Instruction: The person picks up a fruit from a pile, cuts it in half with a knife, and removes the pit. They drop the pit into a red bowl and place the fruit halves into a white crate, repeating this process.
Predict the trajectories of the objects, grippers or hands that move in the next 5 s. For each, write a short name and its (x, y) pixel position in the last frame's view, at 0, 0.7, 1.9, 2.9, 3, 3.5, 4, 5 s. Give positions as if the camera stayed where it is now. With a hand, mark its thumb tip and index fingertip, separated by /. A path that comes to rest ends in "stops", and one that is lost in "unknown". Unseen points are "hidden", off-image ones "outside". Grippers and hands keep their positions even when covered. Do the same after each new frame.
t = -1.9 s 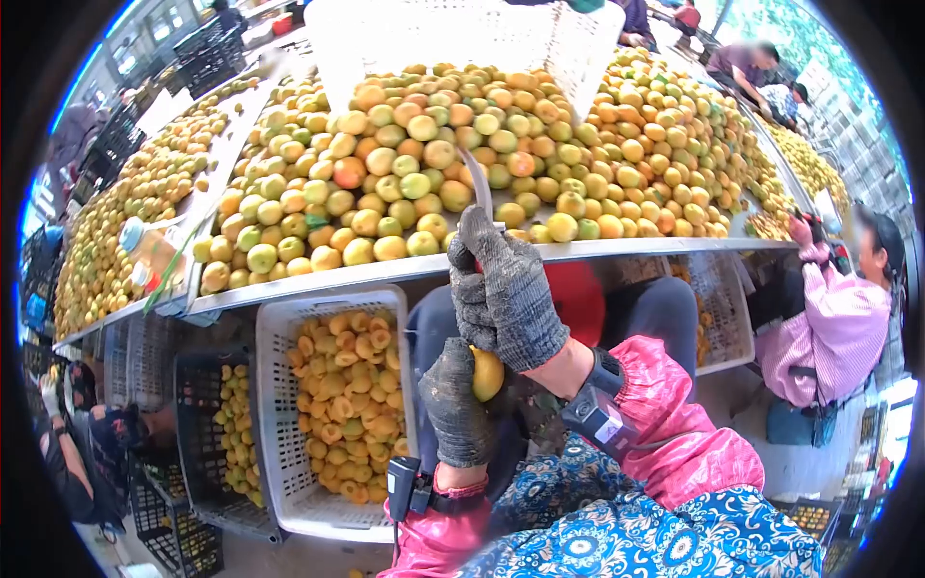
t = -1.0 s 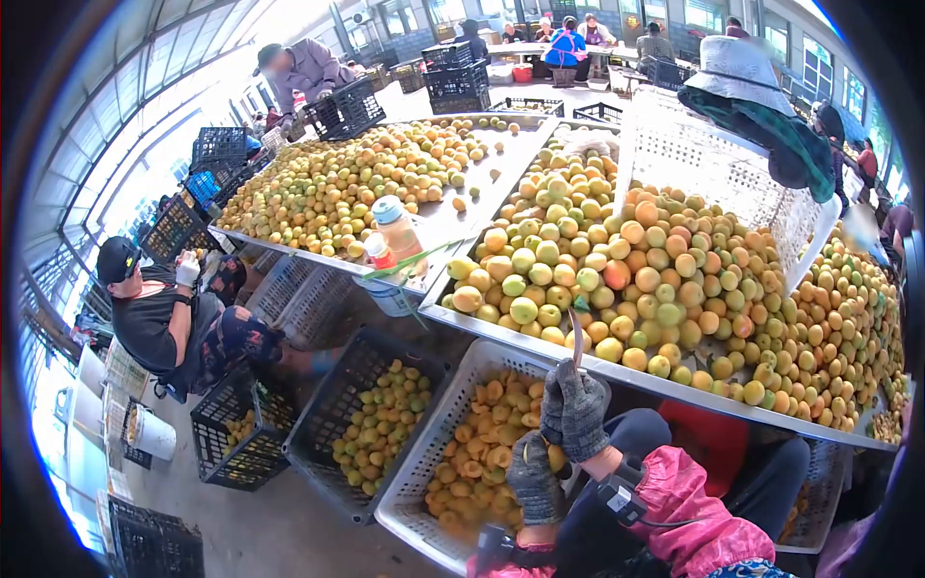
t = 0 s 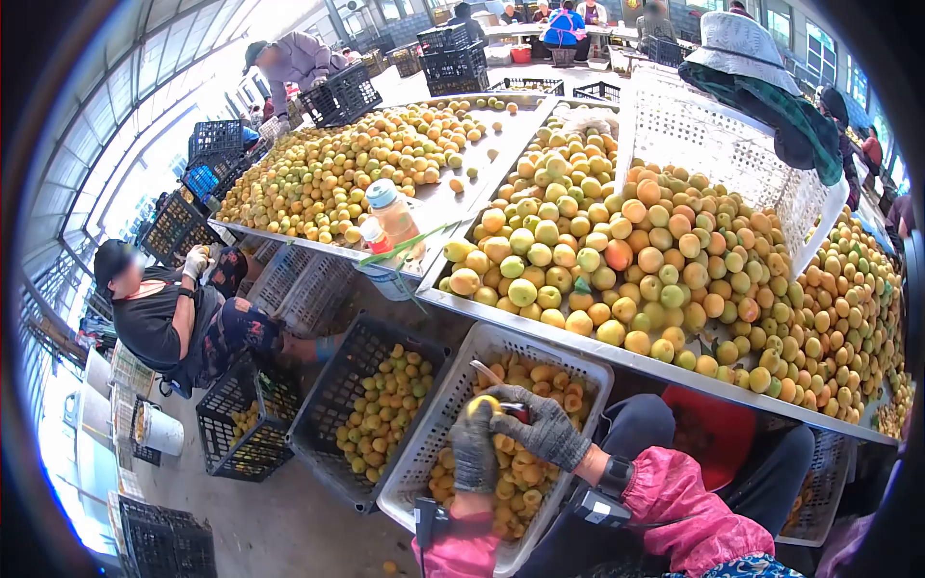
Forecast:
curved knife with red handle: (502, 393) (720, 461) (781, 400) (782, 422) (778, 420) (790, 426) (792, 464) (785, 462)
yellow apricot: (484, 409) (709, 447) (696, 487) (695, 499) (698, 499) (715, 491) (712, 521) (728, 515)
left hand: (473, 403)/(489, 399) (699, 438)/(702, 445) (721, 473)/(711, 456) (698, 467)/(705, 477) (711, 482)/(707, 473) (711, 460)/(729, 483) (718, 487)/(731, 504) (732, 491)/(725, 507)
right hand: (500, 415)/(500, 394) (708, 459)/(716, 435) (768, 414)/(747, 399) (768, 419)/(754, 429) (764, 418)/(752, 427) (772, 419)/(758, 430) (778, 463)/(764, 471) (772, 457)/(764, 466)

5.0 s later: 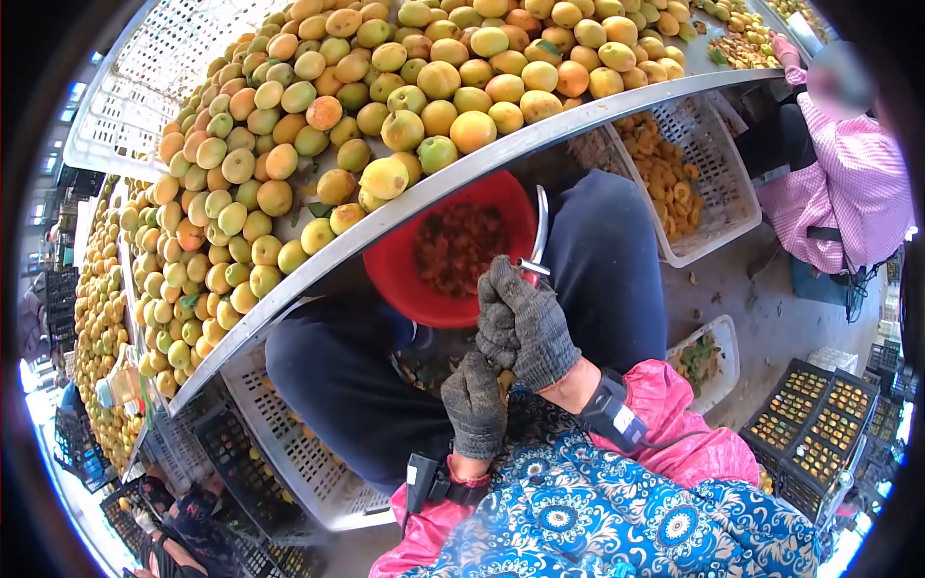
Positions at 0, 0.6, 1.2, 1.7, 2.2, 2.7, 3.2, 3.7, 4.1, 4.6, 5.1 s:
curved knife with red handle: (538, 249) (484, 295) (453, 364) (458, 356) (458, 360) (454, 349) (454, 350) (462, 314) (489, 271) (452, 258) (444, 250)
yellow apricot: (504, 380) (448, 370) (455, 372) (469, 356) (464, 358) (463, 350) (462, 354) (450, 361) (416, 372) hidden hidden
left hand: (473, 354)/(499, 363) (400, 367)/(446, 335) (425, 362)/(458, 356) (431, 352)/(468, 361) (429, 359)/(462, 357) (438, 352)/(461, 353) (439, 352)/(471, 355) (430, 357)/(455, 354) (387, 365)/(421, 344) (228, 398)/(218, 387) (219, 223)/(209, 234)
right hand: (498, 265)/(491, 291) (472, 344)/(468, 327) (456, 407)/(446, 357) (467, 390)/(464, 335) (467, 390)/(465, 336) (467, 376)/(466, 336) (462, 376)/(462, 346) (444, 343)/(452, 334) (446, 309)/(447, 285) (439, 300)/(449, 288) (445, 281)/(450, 266)

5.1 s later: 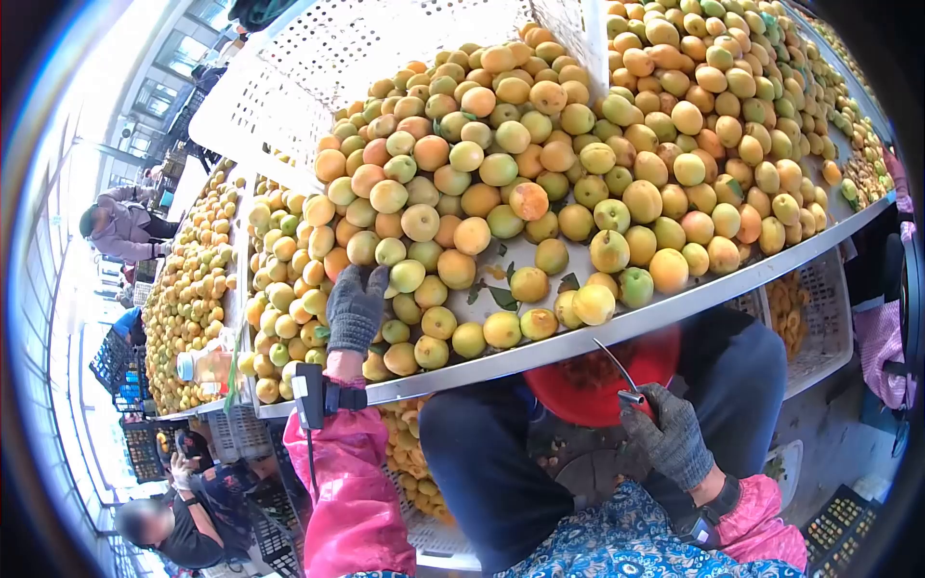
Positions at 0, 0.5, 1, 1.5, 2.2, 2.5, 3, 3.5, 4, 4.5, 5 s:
curved knife with red handle: (630, 386) (653, 383) (642, 418) (649, 451) (658, 471) (637, 474) (637, 454) (656, 473) (605, 505) (636, 441) (669, 431)
yellow-orange apricot: hidden (396, 287) (616, 411) (655, 461) (626, 487) (605, 481) (625, 457) (627, 488) (611, 484) (612, 456) (583, 482)
left hand: (382, 270)/(364, 274) (409, 295)/(392, 280) (614, 444)/(610, 375) (669, 494)/(643, 422) (634, 518)/(636, 456) (605, 512)/(627, 460) (640, 470)/(621, 427) (619, 501)/(627, 466) (593, 461)/(604, 462) (587, 461)/(611, 450) (529, 458)/(597, 456)
right hand: (627, 416)/(630, 400) (655, 414)/(649, 394) (647, 453)/(638, 430) (649, 479)/(631, 462) (671, 499)/(664, 481) (652, 487)/(653, 466) (643, 481)/(644, 456) (644, 521)/(653, 455) (602, 519)/(612, 469) (613, 471)/(613, 447) (658, 456)/(614, 448)

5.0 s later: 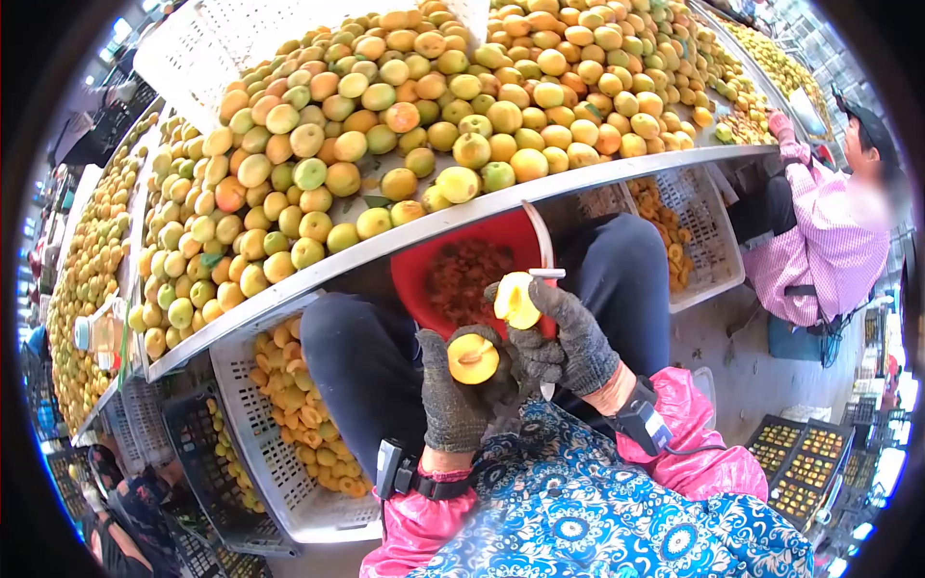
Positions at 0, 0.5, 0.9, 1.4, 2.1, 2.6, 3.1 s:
curved knife with red handle: (546, 260) (292, 258) (410, 304) (458, 266) (492, 276) (487, 297) (530, 277)
yellow-orange apricot: (473, 358) (413, 414) (450, 392) (488, 372) (473, 322) stops
apricot half: (516, 299) (260, 402) hidden hidden hidden hidden hidden
left hand: (409, 334)/(481, 328) (349, 381)/(409, 378) (442, 363)/(434, 340) (468, 335)/(483, 322) (434, 287)/(472, 298) (440, 306)/(472, 319) (447, 302)/(480, 307)
right hand: (540, 281)/(495, 297) (268, 329)/(283, 325) (372, 349)/(370, 345) (430, 313)/(431, 296) (495, 305)/(492, 270) (466, 329)/(468, 304) (492, 303)/(488, 293)

